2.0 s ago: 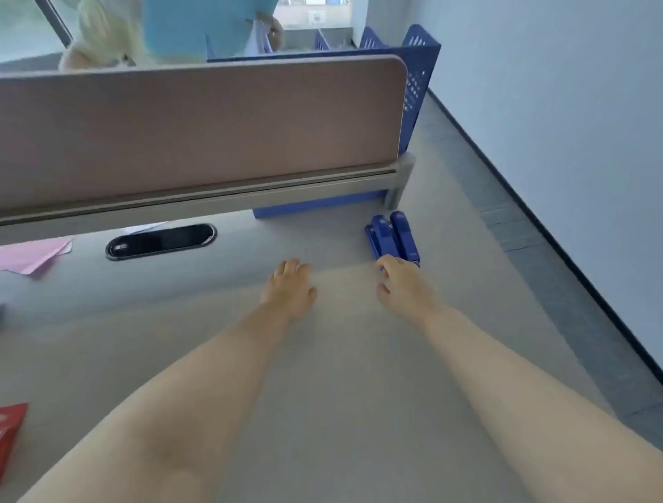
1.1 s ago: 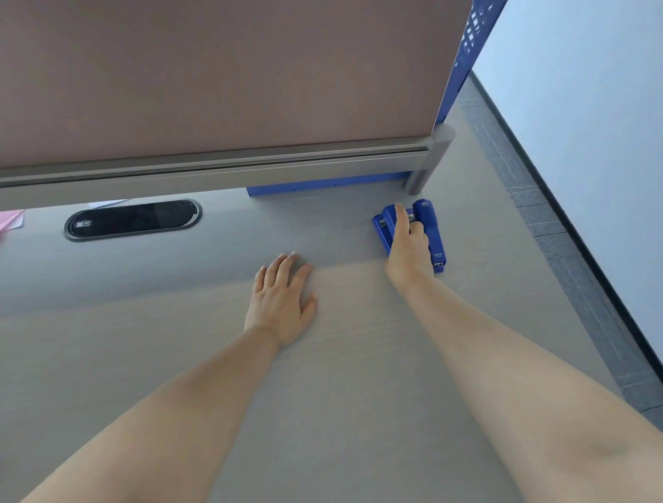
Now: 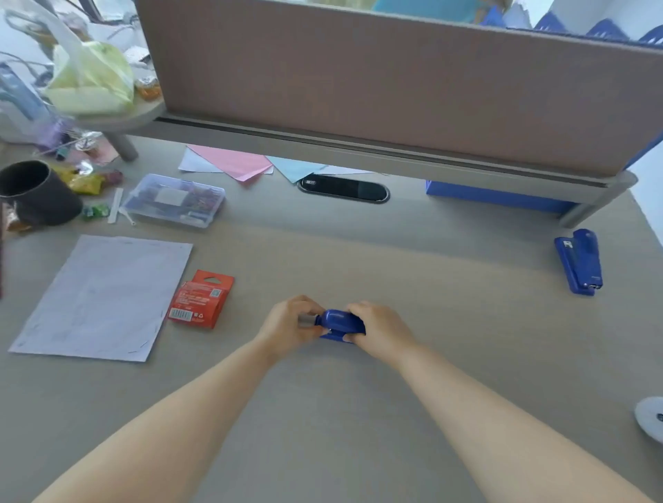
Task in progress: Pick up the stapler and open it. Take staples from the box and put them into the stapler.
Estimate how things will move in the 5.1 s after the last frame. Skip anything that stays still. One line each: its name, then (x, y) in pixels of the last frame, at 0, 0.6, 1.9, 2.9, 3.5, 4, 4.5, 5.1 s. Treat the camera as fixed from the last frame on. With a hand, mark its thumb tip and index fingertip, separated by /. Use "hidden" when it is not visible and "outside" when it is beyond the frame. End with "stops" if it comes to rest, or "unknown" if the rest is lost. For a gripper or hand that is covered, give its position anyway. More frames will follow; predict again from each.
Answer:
blue stapler: (341, 325) (316, 331) (310, 405) (336, 427) (293, 478) stops
red staple box: (201, 299) (201, 299) (201, 299) (201, 299) (201, 299) (215, 301) (235, 310) (235, 306)
left hand: (323, 331)/(327, 321) (315, 336)/(316, 323) (318, 332)/(324, 316) (315, 329)/(324, 311) (288, 317)/(280, 279) (219, 335)/(209, 281) (249, 342)/(228, 290) (249, 336)/(223, 289)
right hand: (347, 335)/(343, 318) (320, 335)/(318, 322) (340, 298)/(338, 303) (424, 329)/(429, 329) (343, 318)/(343, 318) (254, 308)/(253, 306) (233, 323)/(241, 306) (243, 321)/(236, 301)

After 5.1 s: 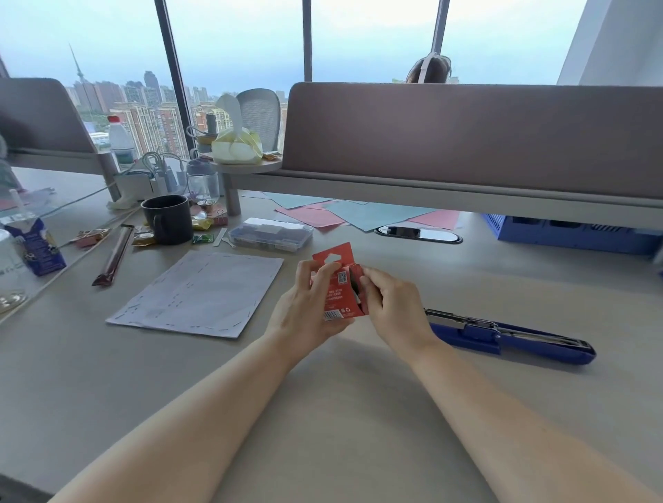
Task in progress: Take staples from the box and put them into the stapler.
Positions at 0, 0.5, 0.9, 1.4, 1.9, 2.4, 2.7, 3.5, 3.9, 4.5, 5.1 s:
red staple box: (340, 284) (338, 284) (334, 286) (335, 291) (338, 292) (337, 292) (335, 291) (335, 290) (338, 302) (333, 303) (333, 303)
strip of staples: hidden hidden hidden hidden hidden hidden (357, 287) (363, 268) (369, 278) (450, 292) (459, 309)
left hand: (352, 317)/(333, 260) (353, 320)/(332, 260) (348, 319)/(334, 259) (351, 322)/(336, 261) (348, 324)/(339, 265) (347, 321)/(338, 263) (341, 321)/(335, 264) (345, 314)/(337, 263) (343, 314)/(337, 279) (427, 323)/(422, 310) (435, 329)/(426, 315)
right hand: (361, 274)/(351, 260) (373, 271)/(359, 254) (351, 295)/(339, 277) (353, 291)/(354, 287) (360, 282)/(364, 285) (359, 286)/(354, 280) (360, 291)/(356, 279) (367, 275)/(364, 264) (375, 269)/(375, 282) (450, 289)/(459, 292) (461, 295)/(461, 299)

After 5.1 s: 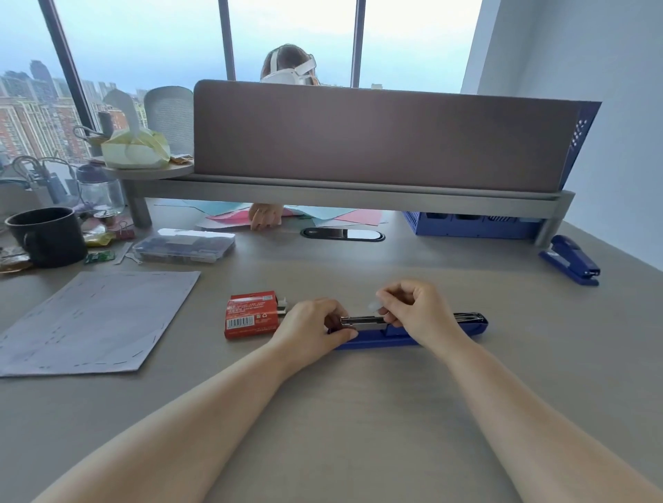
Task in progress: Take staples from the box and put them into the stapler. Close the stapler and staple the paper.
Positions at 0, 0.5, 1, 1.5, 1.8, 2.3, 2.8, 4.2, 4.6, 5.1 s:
blue stapler: (390, 334) (386, 334) (383, 334) (384, 335) (385, 335) (378, 334) (369, 333) (371, 314) (368, 315) (347, 315)
left hand: (357, 328)/(348, 316) (354, 331)/(350, 320) (353, 332)/(351, 320) (352, 332)/(351, 320) (353, 332)/(351, 320) (354, 331)/(352, 320) (352, 326)/(340, 318) (314, 297)/(314, 307) (318, 301)/(317, 279) (288, 298)/(293, 272)
right hand: (377, 292)/(377, 296) (372, 308)/(368, 298) (370, 313)/(369, 315) (372, 314)/(369, 314) (372, 310)/(370, 314) (374, 314)/(367, 301) (373, 319)/(356, 303) (409, 309)/(427, 283) (363, 276)/(371, 265) (334, 330)/(349, 309)

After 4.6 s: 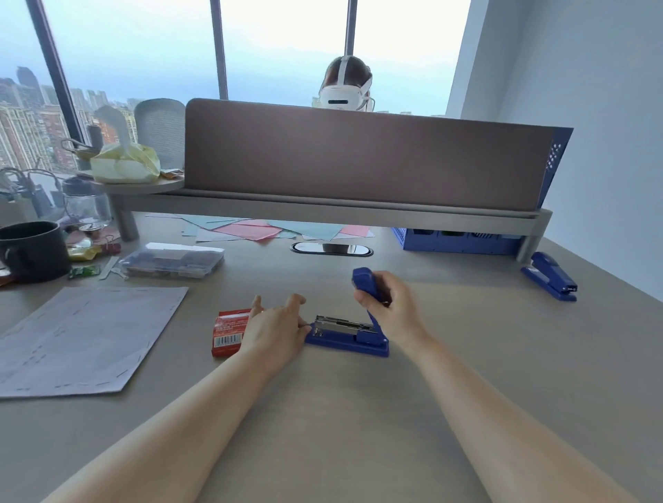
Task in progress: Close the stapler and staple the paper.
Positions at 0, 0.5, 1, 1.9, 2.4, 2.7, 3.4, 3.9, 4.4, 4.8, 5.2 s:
blue stapler: (354, 333) (338, 332) (267, 337) (154, 373) (149, 371) (146, 370) (158, 366) stops
white sheet of paper: (83, 340) (83, 340) (83, 340) (83, 340) (83, 340) (83, 330) (75, 342) (70, 343) (81, 343) stops
left hand: (306, 318)/(306, 296) (276, 315)/(282, 289) (162, 339)/(134, 320) (58, 385)/(84, 367) (80, 382)/(57, 371) (46, 387)/(75, 373) (77, 394)/(96, 388) (79, 393)/(92, 389) outside/(4, 355) outside (9, 372)/(17, 354)
right hand: (350, 293)/(358, 283) (322, 347)/(336, 326) (234, 351)/(245, 324) (117, 384)/(139, 343) (112, 378)/(133, 343) (99, 374)/(137, 351) (117, 323)/(127, 328) (120, 314)/(135, 314) (127, 323)/(130, 316) (129, 322)/(131, 315) (142, 327)/(134, 311)

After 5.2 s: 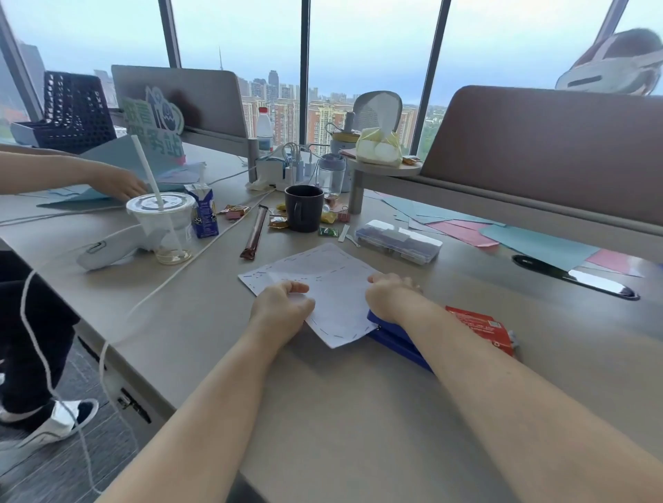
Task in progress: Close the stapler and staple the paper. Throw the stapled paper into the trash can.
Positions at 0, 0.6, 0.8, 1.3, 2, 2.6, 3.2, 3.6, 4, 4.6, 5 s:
white sheet of paper: (323, 289) (325, 288) (326, 288) (283, 272) (363, 278) (503, 305) outside outside hidden hidden hidden
left hand: (306, 297)/(308, 286) (331, 308)/(331, 309) (328, 309)/(331, 301) (256, 297)/(263, 276) (328, 234)/(315, 255) (452, 237)/(441, 250) (652, 313)/outside outside unknown
right hand: (387, 296)/(374, 278) (380, 298)/(373, 275) (369, 270)/(367, 273) (326, 301)/(315, 283) (413, 243)/(409, 262) (548, 279)/(563, 278) outside outside unknown

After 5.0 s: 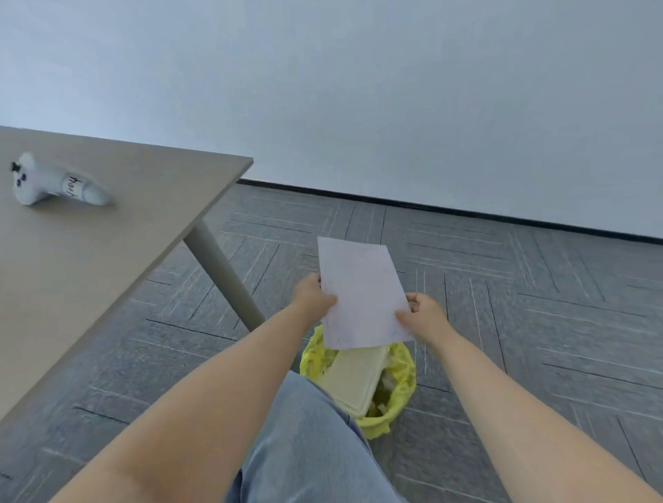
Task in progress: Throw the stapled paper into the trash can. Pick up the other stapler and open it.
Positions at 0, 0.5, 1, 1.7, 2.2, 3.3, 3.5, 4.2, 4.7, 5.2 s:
white sheet of paper: (362, 294) (364, 356) (352, 379) (352, 379) hidden hidden hidden hidden hidden hidden
left hand: (336, 299)/(329, 284) (331, 351)/(336, 343) (327, 334)/(329, 342) (159, 203)/(167, 211) outside outside outside outside unknown
right hand: (397, 311)/(400, 299) (397, 375)/(389, 365) (386, 345)/(379, 344) (238, 196)/(229, 199) outside outside outside outside unknown

